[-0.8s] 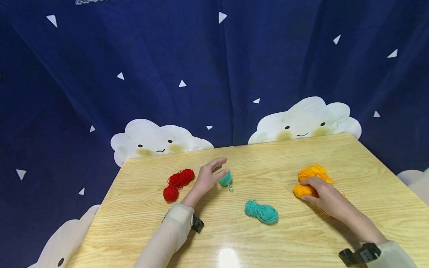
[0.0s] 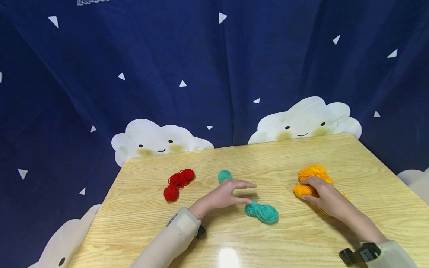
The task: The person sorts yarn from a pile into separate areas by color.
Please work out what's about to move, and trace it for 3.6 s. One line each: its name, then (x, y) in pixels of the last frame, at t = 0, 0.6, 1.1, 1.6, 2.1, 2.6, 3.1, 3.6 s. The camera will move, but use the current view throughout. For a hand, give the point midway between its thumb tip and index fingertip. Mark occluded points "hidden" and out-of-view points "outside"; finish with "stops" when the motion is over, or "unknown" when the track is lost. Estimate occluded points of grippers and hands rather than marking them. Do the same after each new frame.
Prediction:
oblong teal yarn skein: (262, 212) (263, 212) (263, 212) (263, 201) (254, 191) (246, 183) (242, 181) (241, 181)
left hand: (255, 194) (258, 209) (257, 207) (256, 197) (248, 188) (241, 182) (239, 180) (239, 184)

